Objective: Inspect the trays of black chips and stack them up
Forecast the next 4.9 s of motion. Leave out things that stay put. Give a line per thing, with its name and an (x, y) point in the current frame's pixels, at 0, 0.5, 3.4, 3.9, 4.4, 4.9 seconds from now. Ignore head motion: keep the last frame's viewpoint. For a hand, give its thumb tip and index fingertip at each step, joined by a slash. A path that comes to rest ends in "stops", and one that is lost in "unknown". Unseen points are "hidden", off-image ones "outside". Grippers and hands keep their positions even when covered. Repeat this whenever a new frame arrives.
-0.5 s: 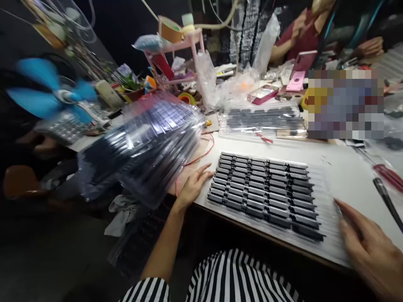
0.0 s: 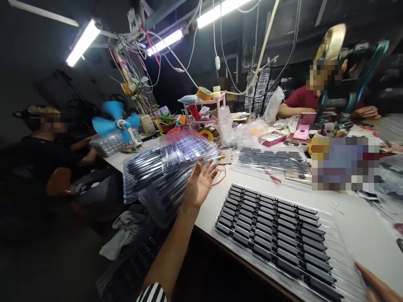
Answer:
empty clear plastic tray: (184, 149) (221, 133) (285, 233) (269, 229) (273, 233) (276, 230)
left hand: (200, 162)/(204, 158) (218, 180)/(215, 172) (189, 194)/(192, 194) (236, 204)/(233, 192) (239, 211)/(235, 194) unknown

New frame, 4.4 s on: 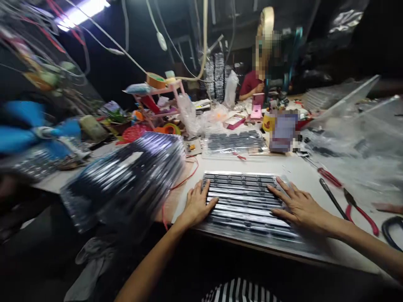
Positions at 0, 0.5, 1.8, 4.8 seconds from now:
clear tray of black chips: (126, 168) (126, 168) hidden (247, 197)
right hand: (273, 210)/(268, 188) (192, 151)/(189, 150) unknown

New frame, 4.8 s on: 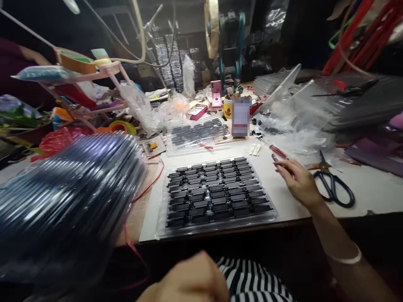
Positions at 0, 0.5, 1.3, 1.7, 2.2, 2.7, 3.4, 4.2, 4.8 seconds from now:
clear tray of black chips: (214, 193) (223, 190) (221, 185) (219, 188) (223, 201) (221, 204) (219, 197) (215, 194) (210, 199)
left hand: (201, 274)/(218, 251) (178, 189)/(167, 172) (159, 185)/(157, 172) (158, 197)/(153, 187) (153, 218)/(149, 210) unknown
right hand: (276, 167)/(271, 164) (272, 185)/(266, 174) (279, 197)/(273, 185) (273, 194)/(268, 182) (289, 210)/(281, 200) (273, 187)/(267, 184) (263, 175)/(246, 175) (260, 186)/(259, 182) (262, 194)/(261, 184)

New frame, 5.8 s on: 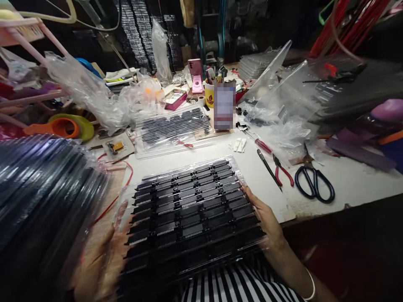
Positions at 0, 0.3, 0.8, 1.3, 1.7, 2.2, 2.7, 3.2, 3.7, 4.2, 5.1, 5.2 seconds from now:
clear tray of black chips: (189, 218) (194, 215) (196, 213) (197, 212) (195, 212) (194, 209) (197, 211) (192, 207) (195, 205) (191, 207) (192, 199) (191, 198)
left hand: (109, 225)/(123, 203) (100, 236)/(123, 207) (118, 232)/(125, 208) (114, 232)/(128, 210) (113, 233)/(127, 210) (117, 230)/(129, 209) (118, 232)/(128, 211) (119, 244)/(125, 216) (120, 243)/(121, 215) (124, 243)/(124, 214) (126, 260)/(124, 214) (127, 259)/(124, 214)
right hand: (243, 187)/(230, 182) (253, 190)/(241, 182) (245, 194)/(236, 191) unknown

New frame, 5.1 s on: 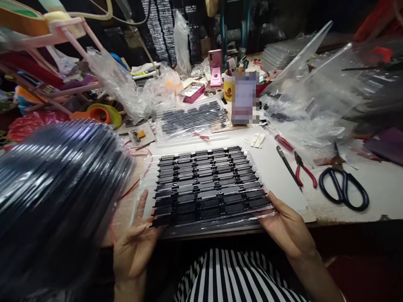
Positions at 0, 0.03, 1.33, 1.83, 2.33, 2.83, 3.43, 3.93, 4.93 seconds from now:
clear tray of black chips: (207, 186) (206, 185) (206, 185) (203, 185) (202, 182) (204, 182) (203, 181) (206, 179) (194, 200)
left hand: (148, 230)/(146, 192) (148, 230)/(146, 192) (148, 225)/(146, 194) (148, 221)/(142, 194) (144, 215)/(146, 196) (149, 217)/(149, 195) (138, 207)/(145, 192) (135, 209)/(144, 191) (148, 238)/(129, 221)
right hand: (266, 191)/(259, 180) (267, 191)/(259, 180) (270, 192)/(260, 181) (270, 191)/(260, 185) (271, 197)/(259, 195) (269, 198)/(257, 196) (276, 191)/(266, 198) (273, 191)/(267, 197) (245, 177)/(238, 170)

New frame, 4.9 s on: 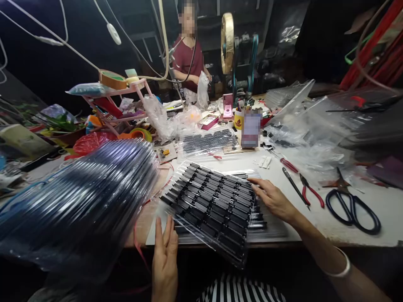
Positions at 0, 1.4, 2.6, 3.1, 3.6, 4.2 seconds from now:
clear tray of black chips: (211, 206) (214, 203) (216, 200) (217, 199) (216, 196) (216, 202)
right hand: (254, 187)/(248, 182) (281, 202)/(275, 191) (277, 198)/(272, 191) (262, 182)/(257, 175) (272, 182)/(265, 171) (266, 177)/(261, 171)

